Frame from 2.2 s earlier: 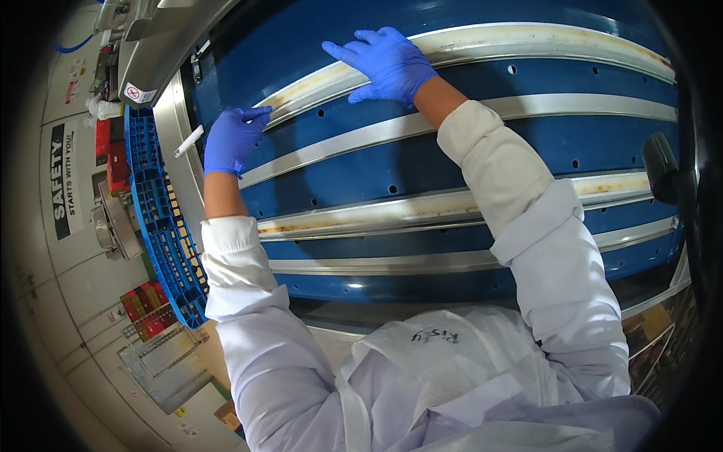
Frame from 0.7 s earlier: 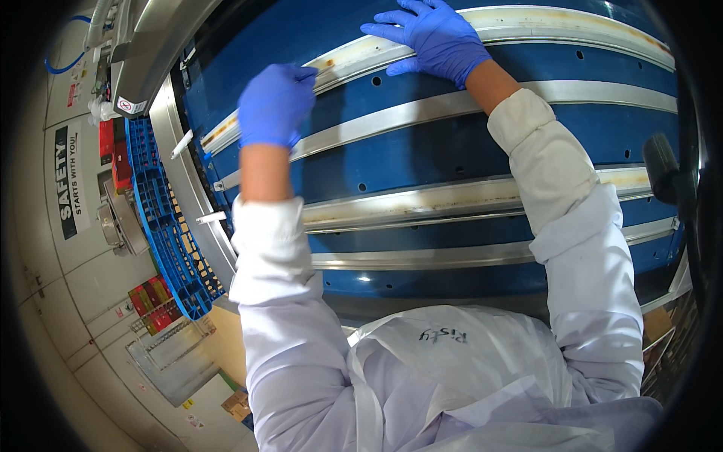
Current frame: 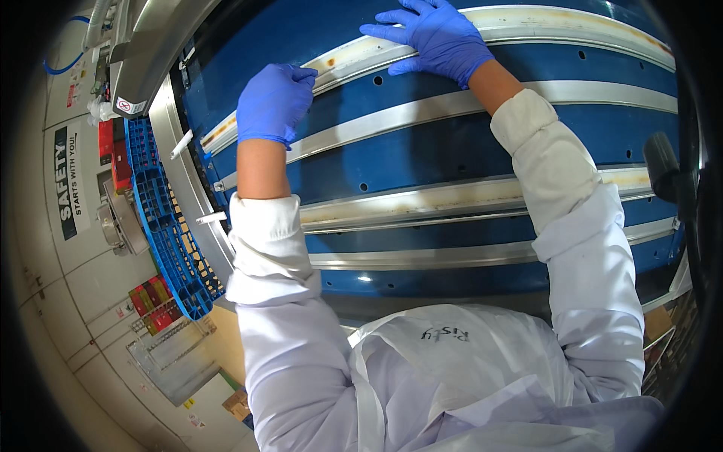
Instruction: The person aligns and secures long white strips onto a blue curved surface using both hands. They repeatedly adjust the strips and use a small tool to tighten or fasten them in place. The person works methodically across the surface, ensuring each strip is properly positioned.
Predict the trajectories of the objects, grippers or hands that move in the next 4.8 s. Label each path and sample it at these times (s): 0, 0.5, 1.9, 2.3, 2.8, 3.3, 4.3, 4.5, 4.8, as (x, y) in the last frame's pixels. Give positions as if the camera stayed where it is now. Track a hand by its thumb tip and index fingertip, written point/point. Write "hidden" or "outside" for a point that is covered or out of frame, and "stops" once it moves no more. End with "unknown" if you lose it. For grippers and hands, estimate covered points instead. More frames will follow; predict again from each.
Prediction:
small metal scraper blade: (322, 72) (337, 65) (331, 69) (300, 77) (356, 53) (367, 55) (373, 38) (383, 40) (395, 40)
left hand: (311, 75)/(307, 74) (319, 72)/(316, 69) (322, 76)/(318, 74) (296, 80)/(296, 76) (340, 58)/(340, 56) (354, 57)/(349, 55) (367, 43)/(362, 41) (374, 42)/(368, 41) (386, 42)/(378, 37)
right hand: (389, 69)/(370, 25) (392, 68)/(373, 25) (392, 71)/(372, 24) (406, 63)/(381, 18) (439, 57)/(423, 7) (433, 58)/(420, 7) stops

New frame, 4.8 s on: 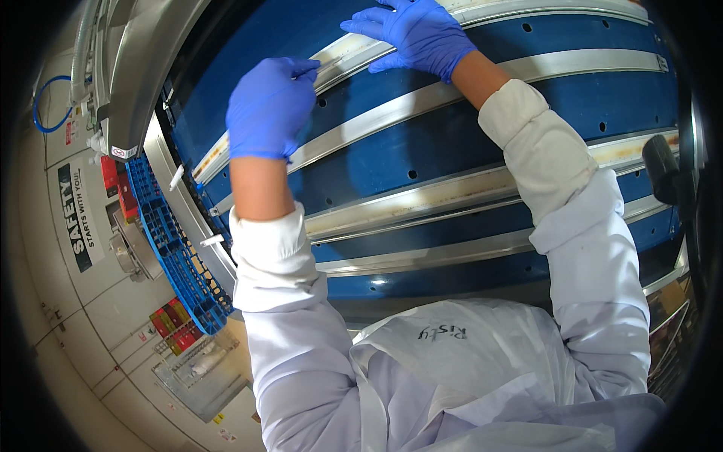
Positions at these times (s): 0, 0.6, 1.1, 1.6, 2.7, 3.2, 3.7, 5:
small metal scraper blade: (324, 64) (339, 51) (279, 102) (308, 91) (344, 61) (343, 45) (353, 45) (376, 39)
left hand: (314, 70)/(310, 65) (327, 58)/(321, 56) (270, 112)/(272, 105) (296, 99)/(299, 94) (332, 72)/(329, 69) (337, 59)/(332, 57) (341, 49)/(336, 52) (360, 40)/(351, 43)
right hand: (368, 64)/(350, 21) (370, 66)/(350, 21) (368, 67)/(347, 21) (377, 62)/(349, 21) (390, 58)/(357, 23) (415, 42)/outside (413, 51)/outside (412, 52)/outside

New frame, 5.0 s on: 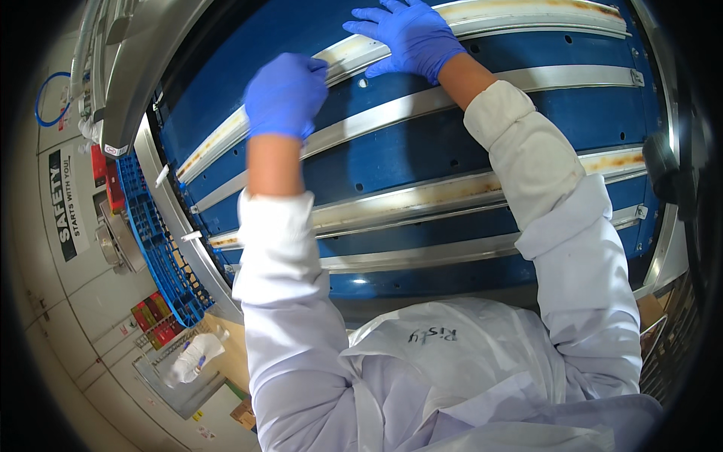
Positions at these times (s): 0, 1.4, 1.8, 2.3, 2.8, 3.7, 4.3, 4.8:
small metal scraper blade: (333, 64) (328, 56) (344, 59) (281, 89) (355, 55) (355, 46) (360, 40) (381, 41)
left hand: (318, 66)/(312, 67) (319, 62)/(315, 62) (334, 66)/(324, 64) (270, 108)/(271, 96) (341, 67)/(339, 63) (348, 54)/(341, 52) (347, 47)/(340, 40) (366, 44)/(357, 43)
right hand: (368, 75)/(352, 24) (368, 76)/(350, 23) (369, 75)/(352, 23) (392, 65)/(367, 15) (440, 45)/outside (431, 51)/(421, 2) stops

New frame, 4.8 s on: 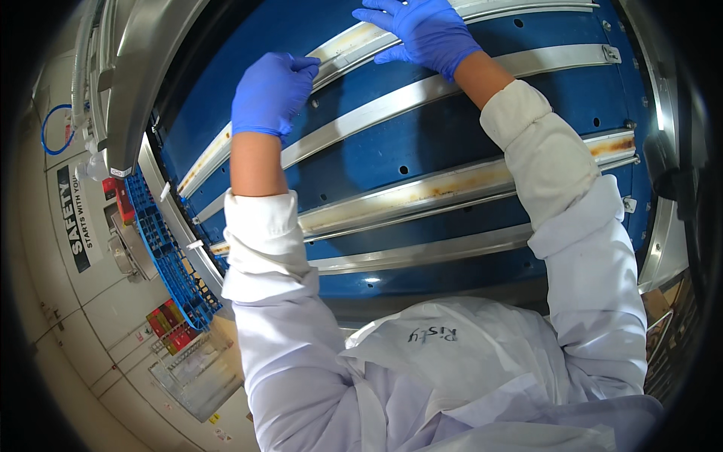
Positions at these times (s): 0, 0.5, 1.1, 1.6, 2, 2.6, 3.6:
small metal scraper blade: (327, 60) (347, 50) (289, 73) (323, 65) (303, 71) (347, 52) (346, 47)
left hand: (311, 67)/(307, 65) (329, 59)/(322, 60) (281, 83)/(282, 79) (309, 74)/(308, 70) (290, 82)/(289, 74) (331, 58)/(327, 54) (332, 52)/(330, 49)
right hand: (377, 55)/(362, 10) (377, 54)/(364, 11) (393, 48)/outside (418, 41)/outside (410, 42)/outside stops

